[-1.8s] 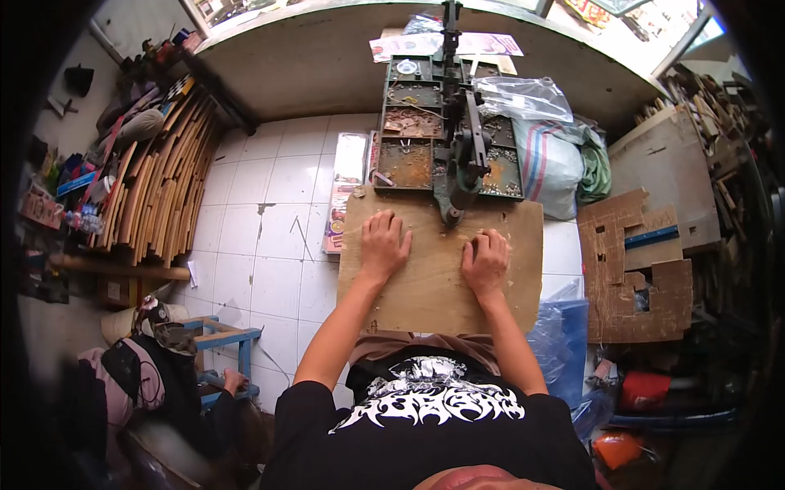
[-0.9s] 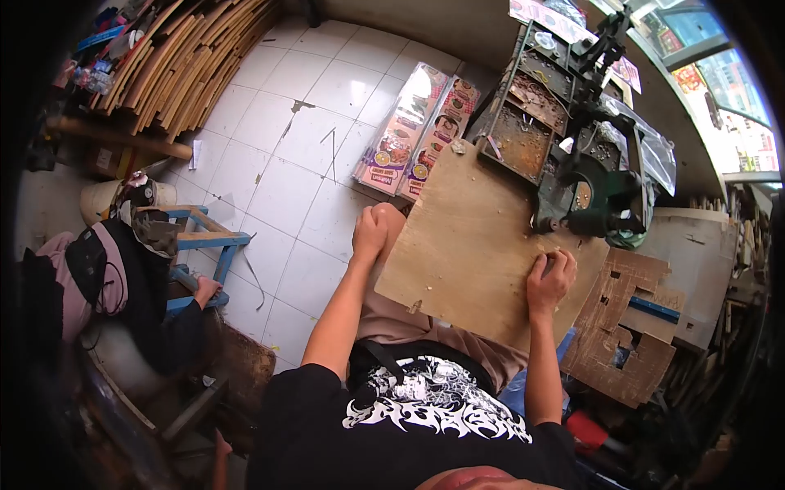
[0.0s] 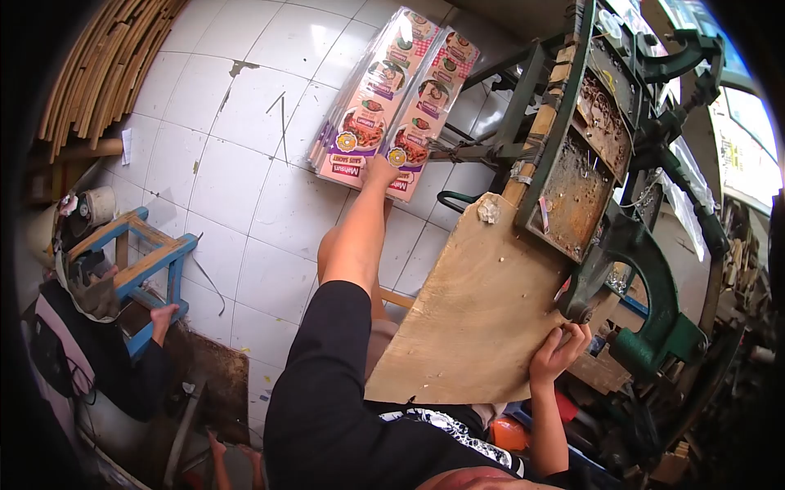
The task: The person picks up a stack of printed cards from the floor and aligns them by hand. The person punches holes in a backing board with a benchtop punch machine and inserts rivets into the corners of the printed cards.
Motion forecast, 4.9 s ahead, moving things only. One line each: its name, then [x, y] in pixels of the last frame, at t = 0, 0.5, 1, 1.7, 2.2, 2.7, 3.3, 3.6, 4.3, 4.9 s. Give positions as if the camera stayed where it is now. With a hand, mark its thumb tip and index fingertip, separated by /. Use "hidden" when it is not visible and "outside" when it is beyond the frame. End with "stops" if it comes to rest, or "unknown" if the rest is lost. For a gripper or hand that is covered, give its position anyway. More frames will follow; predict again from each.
stack of pink printed cards: [381, 88] [381, 88] [379, 94] [389, 92] [396, 88] [411, 88] [415, 87] [416, 86] [417, 86] [400, 91]
left hand: [397, 171]/[380, 160] [394, 162]/[374, 149] [349, 159]/[325, 143] [353, 154]/[333, 141] [376, 156]/[360, 141] [378, 158]/[371, 145] [380, 159]/[374, 147] [381, 160]/[376, 148] [381, 160]/[376, 147] [373, 154]/[361, 145]

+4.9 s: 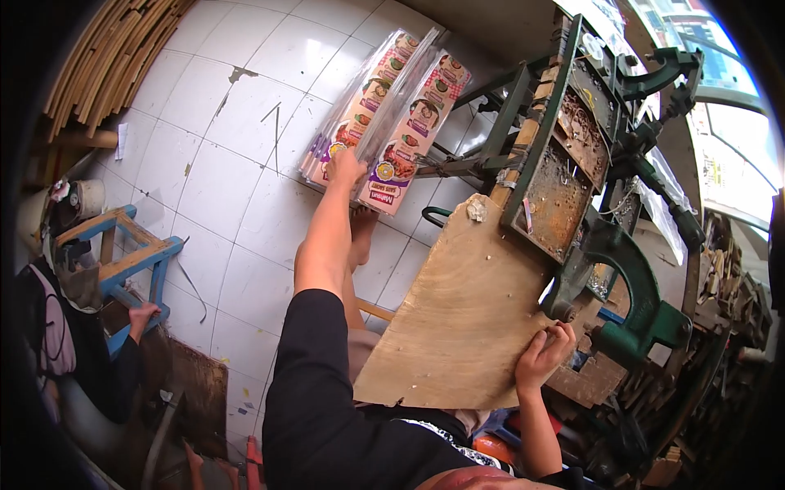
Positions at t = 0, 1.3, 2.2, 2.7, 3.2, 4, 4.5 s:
stack of pink printed cards: [392, 108] [385, 111] [397, 104] [335, 98] [226, 93] [565, 446] [557, 399]
left hand: [364, 166]/[353, 157] [358, 162]/[349, 149] [365, 158]/[356, 142] [305, 193]/[286, 174] [266, 347]/[228, 325] outside [460, 427]/[497, 422]
right hand: [546, 334]/[552, 329] [545, 333]/[552, 328] [547, 336]/[553, 334] [548, 346]/[558, 343] [551, 359]/[562, 356] [586, 421]/[594, 399] [589, 397]/[586, 392]

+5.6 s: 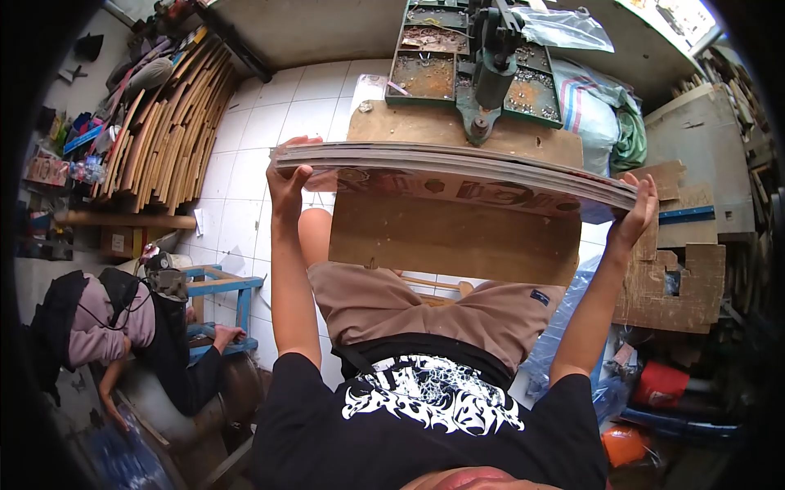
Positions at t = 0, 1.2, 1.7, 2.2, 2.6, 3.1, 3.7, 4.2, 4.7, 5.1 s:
stack of pink printed cards: [464, 174] [470, 201] [453, 205] [430, 205] [427, 227] [426, 224] [426, 220] [431, 219] [446, 198] [442, 204]
left hand: [311, 171]/[298, 133] [324, 142]/[319, 152] [322, 211]/[318, 174] [304, 192]/[292, 177] [308, 210]/[291, 182] [306, 209]/[292, 188] [314, 212]/[291, 196] [313, 221]/[279, 212] [343, 207]/[319, 172] [320, 163]/[314, 183]
right hand: [640, 180]/[639, 172] [638, 185]/[619, 201] [659, 233]/[647, 235] [654, 228]/[643, 230] [655, 239]/[639, 238] [654, 240]/[640, 238] [652, 246]/[640, 243] [652, 249]/[641, 245] [663, 237]/[644, 236] [618, 190]/[603, 215]

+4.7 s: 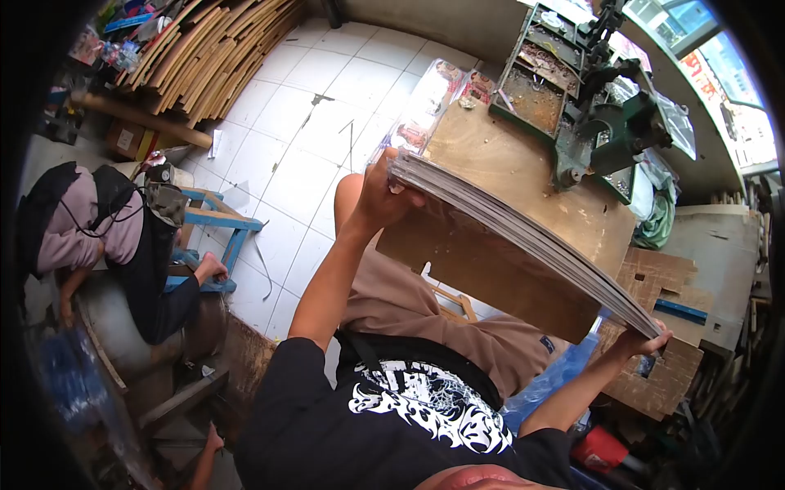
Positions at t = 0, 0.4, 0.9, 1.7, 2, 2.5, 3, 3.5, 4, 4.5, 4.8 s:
stack of pink printed cards: [521, 233] [514, 237] [508, 249] [527, 304] [522, 301] [515, 294] [505, 243] [503, 238] [495, 274] [500, 263] [497, 258]
single pink printed card: [476, 89] [476, 89] [476, 89] [448, 115] [448, 115] [448, 104] [367, 54] outside [658, 329] [510, 241] [507, 239]
left hand: [431, 205]/[414, 156] [420, 146]/[392, 160] [393, 92]/[394, 104] [419, 181]/[416, 179] [418, 179]/[414, 177] [425, 149]/[423, 150] [330, 94]/[331, 92] [277, 63]/[286, 50] [438, 91]/[452, 112] [309, 109]/[342, 112] [329, 119]/[352, 142]
right hand: [669, 333]/[656, 326] [653, 281]/[631, 295] [634, 270]/[624, 291] [632, 273]/[621, 283] [630, 269]/[620, 279] [633, 281]/[623, 286] [636, 271]/[622, 280] [647, 277]/[642, 275] [690, 350]/[690, 315] [637, 312]/[642, 298] [636, 309]/[638, 298]

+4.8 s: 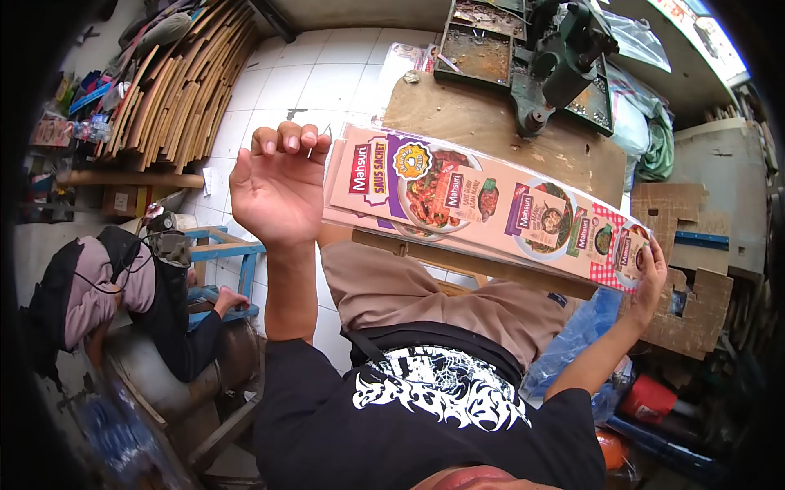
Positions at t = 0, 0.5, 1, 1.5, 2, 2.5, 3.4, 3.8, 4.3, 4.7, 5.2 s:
stack of pink printed cards: [488, 223] [488, 220] [493, 219] [491, 218] [497, 215] [518, 164] [512, 185] [506, 176] [498, 166] [504, 173] [523, 183]
single pink printed card: [497, 202] [499, 196] [503, 196] [494, 204] [498, 205] [511, 171] hidden hidden hidden hidden hidden
left hand: [240, 146]/[267, 157] [307, 485]/[331, 462] [337, 466]/[355, 457] [346, 149]/[327, 130] [355, 150]/[361, 160] [333, 131]/[341, 119] [314, 135]/[326, 111] [318, 114]/[335, 98] [273, 124]/[325, 88] [316, 115]/[337, 122] [297, 120]/[330, 133]
right hand: [647, 247]/[647, 234] [651, 245]/[646, 235] [652, 245]/[647, 234] [652, 246]/[650, 236] [641, 240]/[629, 236] [675, 232]/[674, 217] [686, 250]/[675, 222] [683, 233]/[672, 214] [690, 234]/[672, 207] [678, 230]/[668, 216] [677, 234]/[667, 226]

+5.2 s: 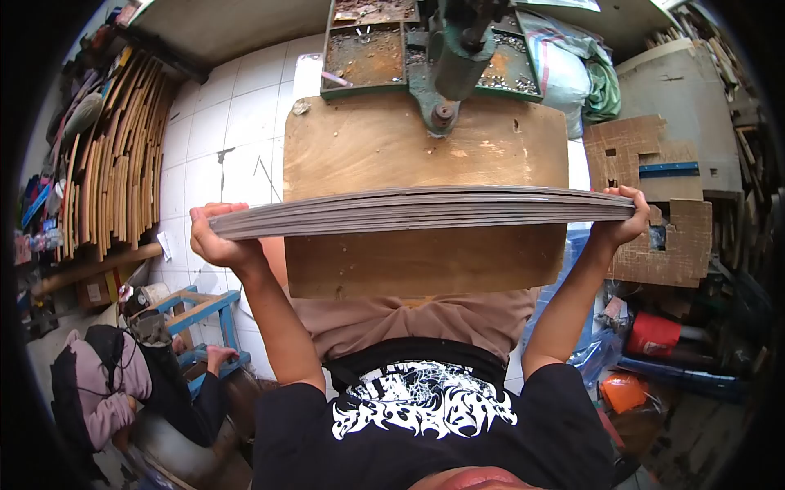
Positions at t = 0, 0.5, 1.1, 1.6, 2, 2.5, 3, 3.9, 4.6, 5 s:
stack of pink printed cards: [429, 208] [461, 209] [464, 212] [451, 209] [453, 205] [449, 210] [437, 206] [435, 205] [423, 207] [411, 234]
left hand: [188, 217]/[224, 215] [192, 214]/[222, 211] [194, 212]/[225, 210] [195, 210]/[224, 210] [196, 209]/[226, 210] [201, 213]/[226, 208] [200, 209]/[226, 196] [198, 209]/[227, 208] [190, 216]/[222, 218] [162, 225]/[195, 232]
right hand: [638, 196]/[625, 189] [658, 218]/[628, 192] [633, 200]/[629, 189] [630, 197]/[625, 191] [633, 190]/[628, 193] [630, 197]/[624, 187] [633, 193]/[623, 194] [637, 190]/[623, 195] [640, 189]/[626, 194] [654, 197]/[641, 204]

